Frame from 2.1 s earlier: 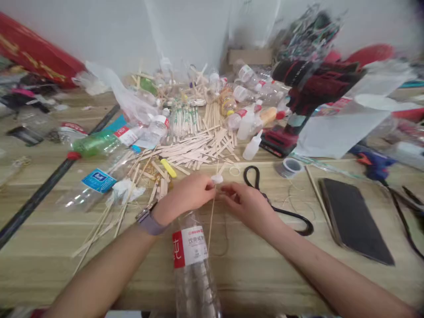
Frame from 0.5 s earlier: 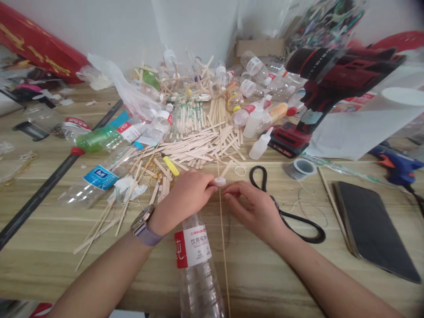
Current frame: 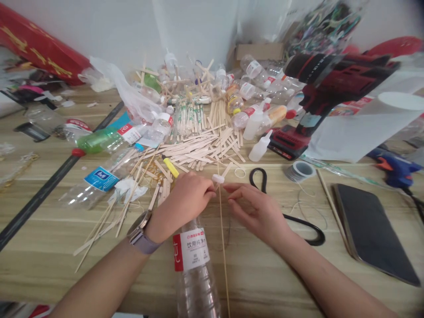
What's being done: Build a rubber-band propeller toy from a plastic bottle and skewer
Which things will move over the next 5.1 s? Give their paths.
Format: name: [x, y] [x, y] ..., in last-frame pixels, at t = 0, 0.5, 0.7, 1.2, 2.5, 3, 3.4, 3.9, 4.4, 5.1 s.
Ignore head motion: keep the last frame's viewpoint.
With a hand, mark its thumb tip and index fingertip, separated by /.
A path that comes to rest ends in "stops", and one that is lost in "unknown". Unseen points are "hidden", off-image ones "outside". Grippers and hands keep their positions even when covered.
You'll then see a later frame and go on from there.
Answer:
thin dark thread: [229, 224] [230, 224] [230, 225] [230, 226] [230, 228] [230, 228] [230, 231] hidden hidden [222, 246]
right hand: [232, 200]/[230, 206] [227, 200]/[220, 201] [226, 193]/[219, 196] [222, 193]/[220, 197] [225, 195]/[217, 197] [227, 196]/[218, 197] [227, 196]/[225, 204] [232, 193]/[233, 202] [236, 198]/[234, 204] [235, 207]/[230, 214]

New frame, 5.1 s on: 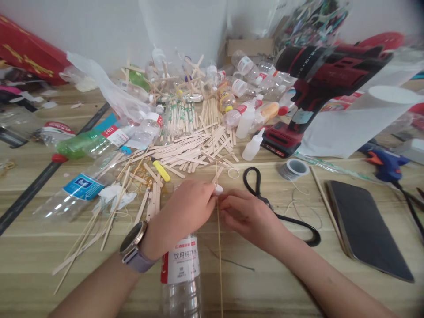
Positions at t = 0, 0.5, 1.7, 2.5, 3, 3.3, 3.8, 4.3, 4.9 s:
left hand: [213, 195]/[213, 203] [208, 191]/[208, 202] [215, 195]/[213, 206] [215, 195]/[211, 208] [215, 192]/[213, 204] [210, 189]/[208, 201] [208, 188]/[208, 198] [208, 189]/[206, 200] [208, 191]/[204, 204]
right hand: [228, 211]/[223, 219] [231, 203]/[228, 209] [223, 203]/[220, 209] [226, 205]/[220, 212] [226, 198]/[224, 204] [230, 193]/[229, 199] [230, 203]/[226, 205] [231, 204]/[227, 210] [228, 207]/[222, 214]

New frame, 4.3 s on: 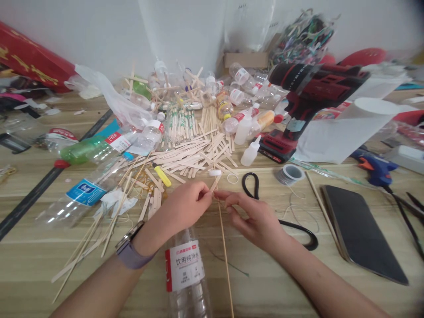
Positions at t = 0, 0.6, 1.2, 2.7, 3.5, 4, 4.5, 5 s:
wooden skewer with white bottle cap: [223, 237] [220, 237] [219, 238] [217, 238] [215, 238] [217, 238] stops
thin dark thread: [215, 254] [214, 255] [215, 254] [221, 258] [220, 258] [220, 258] [224, 203] [224, 201]
left hand: [208, 193]/[207, 205] [208, 196]/[204, 208] [217, 202]/[218, 211] [214, 198]/[214, 203] [217, 201]/[217, 207] [218, 203]/[216, 209] [209, 200]/[209, 208] [205, 202]/[209, 210]
right hand: [230, 208]/[227, 214] [228, 212]/[222, 218] [222, 204]/[218, 210] [224, 200]/[221, 208] [225, 200]/[221, 202] [224, 203]/[222, 206] [234, 202]/[232, 208] [231, 199]/[229, 205]

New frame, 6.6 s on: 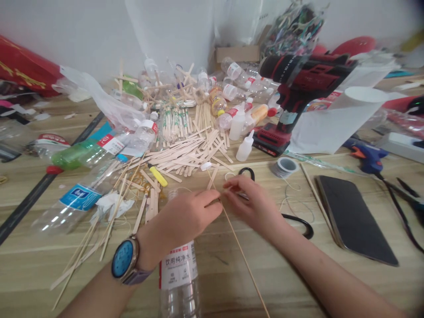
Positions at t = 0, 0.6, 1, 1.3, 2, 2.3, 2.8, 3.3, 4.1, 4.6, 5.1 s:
wooden skewer with white bottle cap: [235, 233] [224, 231] [219, 233] [217, 234] [204, 232] [199, 233] [204, 233] [215, 235] [213, 235] [217, 235] [218, 235]
left hand: [211, 205]/[214, 209] [214, 200]/[215, 207] [219, 199]/[222, 201] [218, 197]/[219, 206] [214, 192]/[213, 204] [213, 191]/[208, 205] [211, 191]/[208, 204] [214, 194]/[210, 205] [216, 195]/[209, 207] [216, 196]/[204, 207] [220, 195]/[216, 206]
right hand: [227, 190]/[224, 192] [220, 209]/[225, 214] [218, 209]/[224, 214] [219, 214]/[223, 217] [232, 195]/[229, 202] [232, 196]/[229, 204] [229, 201]/[224, 205] [231, 201]/[227, 206] [230, 198]/[224, 205] [227, 203]/[222, 208] [225, 203]/[215, 209]

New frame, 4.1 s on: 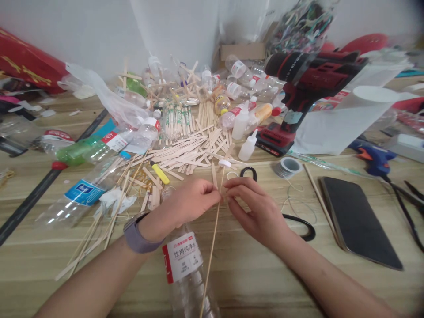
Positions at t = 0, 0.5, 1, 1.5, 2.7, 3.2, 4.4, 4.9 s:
clear plastic bottle with red and white label: [187, 272] [187, 272] [187, 272] [187, 272] [191, 272] [195, 269] [199, 267] [199, 270]
left hand: [218, 194]/[211, 205] [218, 195]/[206, 205] [222, 193]/[217, 205] [223, 199]/[220, 206] [221, 199]/[218, 206] [213, 194]/[216, 201] [222, 193]/[220, 199] [223, 191]/[220, 197]
right hand: [232, 197]/[226, 204] [229, 202]/[223, 207] [226, 202]/[217, 207] [225, 195]/[219, 198] [224, 200]/[219, 208] [227, 194]/[223, 200] [225, 195]/[220, 196] [235, 196]/[234, 204]

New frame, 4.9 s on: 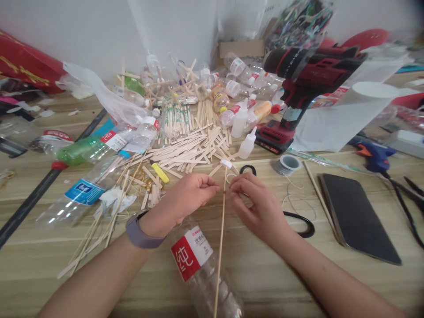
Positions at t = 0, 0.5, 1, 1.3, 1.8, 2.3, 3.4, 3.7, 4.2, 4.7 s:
wooden skewer with white bottle cap: [222, 233] [222, 233] [224, 233] [228, 233] [223, 234] [221, 234] [208, 235] [208, 235] [217, 235] [218, 237]
left hand: [222, 189]/[220, 195] [217, 185]/[217, 192] [215, 184]/[216, 190] [213, 190]/[215, 194] [220, 189]/[217, 191] [224, 197]/[226, 198] [221, 195]/[215, 200] [219, 196]/[214, 201] [221, 198]/[217, 205] [223, 198]/[214, 207]
right hand: [235, 193]/[233, 202] [239, 192]/[237, 201] [240, 191]/[240, 201] [239, 186]/[238, 194] [231, 193]/[231, 199] [227, 192]/[222, 195] [223, 195]/[228, 204] [222, 195]/[225, 204] [225, 198]/[224, 204] [225, 197]/[224, 205]

